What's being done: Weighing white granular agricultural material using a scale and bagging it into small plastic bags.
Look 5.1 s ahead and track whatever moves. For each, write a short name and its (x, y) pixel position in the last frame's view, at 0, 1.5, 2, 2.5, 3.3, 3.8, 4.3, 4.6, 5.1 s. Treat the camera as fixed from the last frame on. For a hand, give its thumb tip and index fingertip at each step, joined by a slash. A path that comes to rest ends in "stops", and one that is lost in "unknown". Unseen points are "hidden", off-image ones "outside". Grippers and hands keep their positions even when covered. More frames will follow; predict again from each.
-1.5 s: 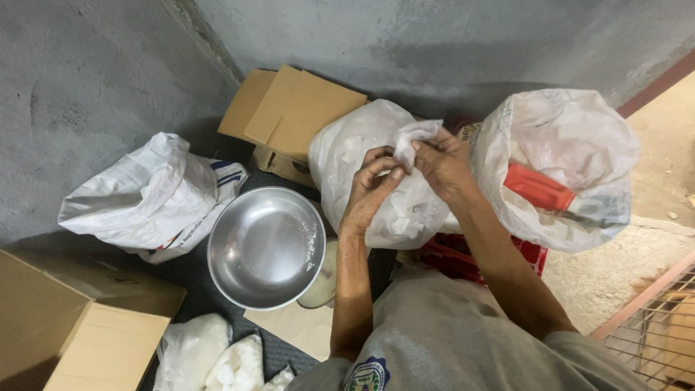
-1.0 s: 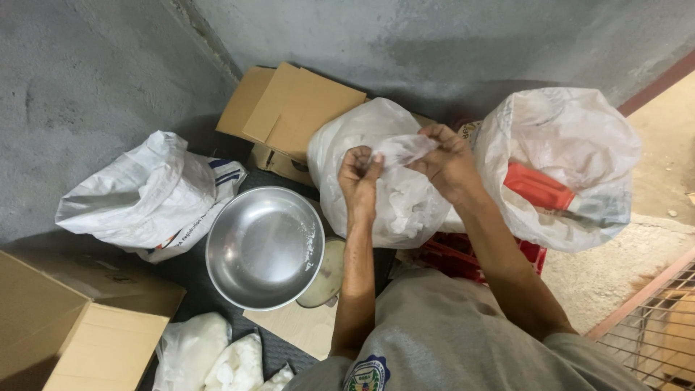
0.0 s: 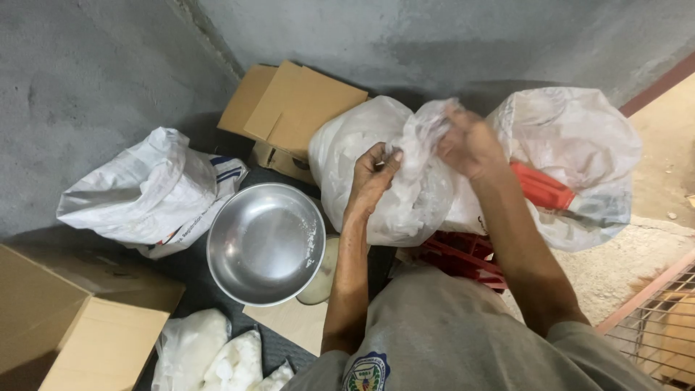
small clear plastic bag: (418, 147) (403, 157) (416, 168) (411, 202) (427, 237) (440, 245) (427, 237) (434, 251) (449, 249)
left hand: (395, 152)/(396, 153) (381, 151)/(368, 140) (388, 161)/(391, 151) (378, 177)/(376, 168) (377, 236)/(373, 226) (429, 268)/(425, 242) (411, 260)/(401, 238) (405, 254)/(405, 233) (432, 245)/(434, 228)
right hand: (445, 104)/(435, 112) (436, 136)/(426, 137) (454, 137)/(441, 140) (443, 194)/(440, 184) (477, 218)/(468, 204) (456, 231)/(448, 192) (449, 232)/(442, 202) (461, 259)/(452, 232) (564, 210)/(571, 185)

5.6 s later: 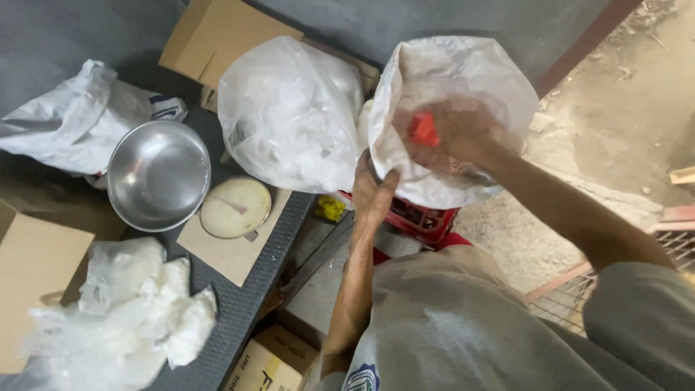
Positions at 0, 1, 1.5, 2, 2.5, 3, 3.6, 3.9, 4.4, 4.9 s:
small clear plastic bag: hidden hidden hidden hidden (363, 209) (362, 190) (363, 198) (366, 179) (375, 174) hidden
red plastic jug scoop: (428, 128) (459, 130) (457, 106) (486, 90) (461, 132) (454, 143) hidden hidden hidden (429, 148)
white sack of granules: (450, 119) (467, 120) (463, 131) (480, 126) (465, 122) (465, 122) (462, 123) (468, 124) (460, 135) (444, 138)
left hand: (400, 170)/(365, 145) (426, 161)/(401, 129) (396, 186)/(381, 157) (437, 176)/(415, 144) (366, 204)/(352, 200) (378, 192)/(344, 173) (383, 177)/(361, 167) (401, 165)/(395, 159) (378, 169)/(368, 152) (392, 155)/(375, 125)
right hand: (439, 140)/(427, 111) (473, 143)/(481, 133) (459, 119)/(453, 111) (462, 132)/(443, 131) (474, 144)/(470, 135) (466, 155)/(453, 145) (444, 155)/(440, 147) (441, 153)/(437, 142) (443, 158)/(442, 144) (435, 163)/(437, 145)

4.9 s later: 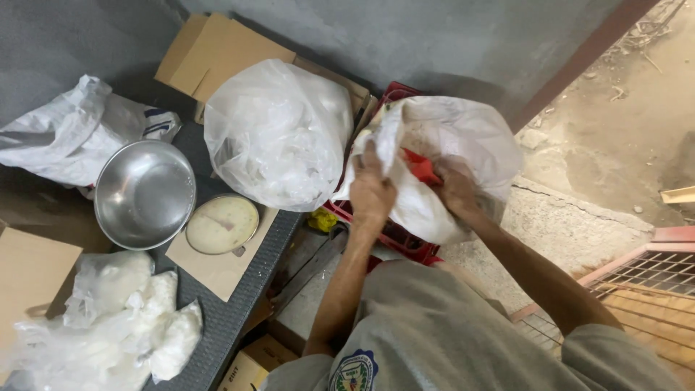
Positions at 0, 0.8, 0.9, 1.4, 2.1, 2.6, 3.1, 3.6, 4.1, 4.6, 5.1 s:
small clear plastic bag: hidden hidden hidden (406, 82) (409, 111) (429, 130) (446, 128) (458, 146) (427, 145) (418, 144) (416, 149)
red plastic jug scoop: (421, 167) (414, 162) (414, 163) (436, 163) (477, 182) (482, 183) (491, 179) (471, 179) (459, 141) (448, 123) (454, 127)
left hand: (382, 174)/(367, 141) (351, 147)/(343, 114) (349, 148)/(343, 115) (405, 122)/(402, 69) (387, 110)/(371, 72) (409, 143)/(423, 111) (450, 110)/(465, 97) (452, 130)/(471, 112) (412, 124)/(423, 97) (407, 129)/(412, 98) (404, 136)/(407, 102)
right hand: (425, 183)/(429, 165) (418, 181)/(427, 161) (420, 182)/(429, 161) (438, 187)/(449, 166) (478, 207)/(493, 196) (486, 209)/(503, 196) (494, 209)/(513, 201) (467, 198)/(486, 188) (475, 137)/(467, 137) (453, 146)/(458, 152) (469, 136)/(459, 134)

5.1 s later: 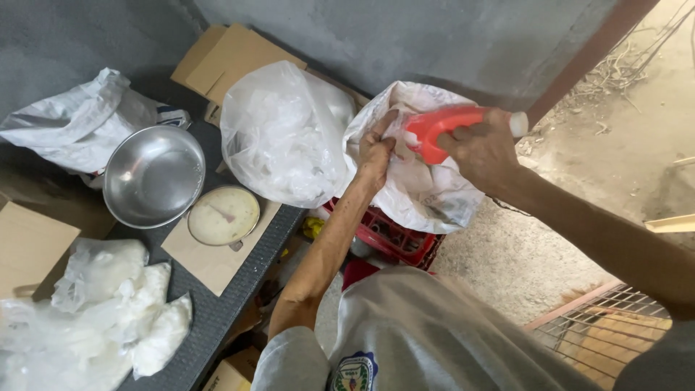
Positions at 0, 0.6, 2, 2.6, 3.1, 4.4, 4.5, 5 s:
small clear plastic bag: (406, 154) (415, 141) (406, 98) (387, 90) (158, 145) (117, 163) (111, 161) (125, 168)
red plastic jug scoop: (440, 130) (471, 158) (445, 158) stops
left hand: (395, 142)/(398, 111) (400, 128)/(404, 95) (378, 111)/(375, 76) (355, 109)/(342, 65) (113, 149)/(101, 104) (118, 188)/(121, 178) (100, 185)/(99, 172) (69, 179)/(80, 153)
right hand: (454, 140)/(446, 138) (487, 171)/(493, 163) (440, 85)/(431, 79) (415, 88)/(404, 58) (190, 143)/(182, 123) (96, 122)/(94, 127) (107, 113)/(103, 116) (141, 158)/(159, 144)

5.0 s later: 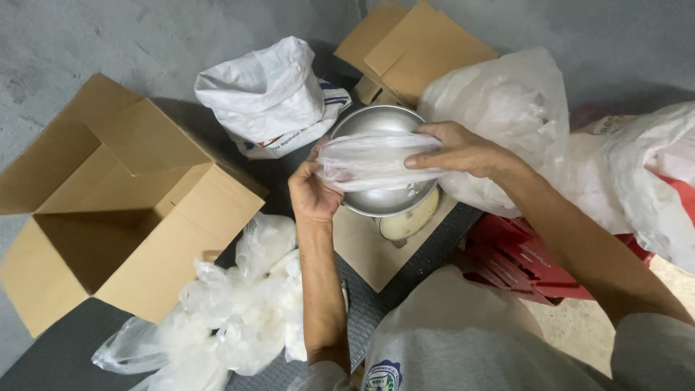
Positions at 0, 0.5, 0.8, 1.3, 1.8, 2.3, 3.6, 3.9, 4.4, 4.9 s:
small clear plastic bag: (378, 161) (390, 150) (382, 146) (386, 152) (373, 159) (375, 153) (383, 158) (382, 155) (384, 159) (384, 162)
left hand: (319, 165)/(328, 137) (370, 169)/(368, 165) (339, 149)/(350, 144) (337, 160)/(346, 161) (323, 166)/(337, 156) (339, 168)/(350, 168) (348, 159)/(336, 151) (337, 158)/(341, 152) (345, 153)/(340, 152) (340, 166)/(333, 159)
right hand: (412, 154)/(410, 138) (411, 98)/(400, 104) (406, 89)/(399, 93) (426, 81)/(412, 85) (398, 150)/(417, 120) (415, 104)/(401, 104) (407, 128)/(413, 111) (408, 115)/(409, 102) (410, 195)/(397, 189) (402, 189)/(416, 163)

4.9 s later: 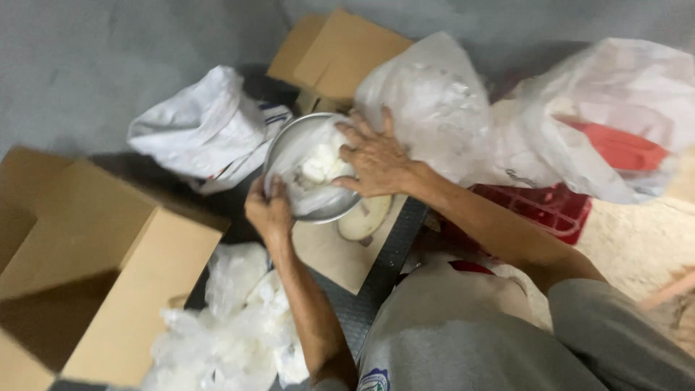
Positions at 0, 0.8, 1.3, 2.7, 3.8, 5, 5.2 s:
small clear plastic bag: (317, 165) (336, 165) stops
red plastic jug scoop: (619, 148) (619, 148) (591, 138) (585, 141) (594, 138) (628, 120) (640, 115)
white sack of granules: (603, 122) (603, 122) (572, 146) (609, 130) (602, 117) (579, 105) (570, 109)
left hand: (277, 178)/(270, 173) (531, 142)/(502, 121) (548, 175)/(530, 149) (604, 155)/(560, 126) (569, 131)/(539, 122) (537, 145)/(515, 111) (512, 143)/(489, 122)
right hand: (339, 187)/(349, 160) (650, 143)/(652, 132) (617, 138)/(620, 126) (606, 150)/(595, 141) (615, 152)/(617, 135) (657, 137)/(670, 124) (673, 129)/(686, 116)

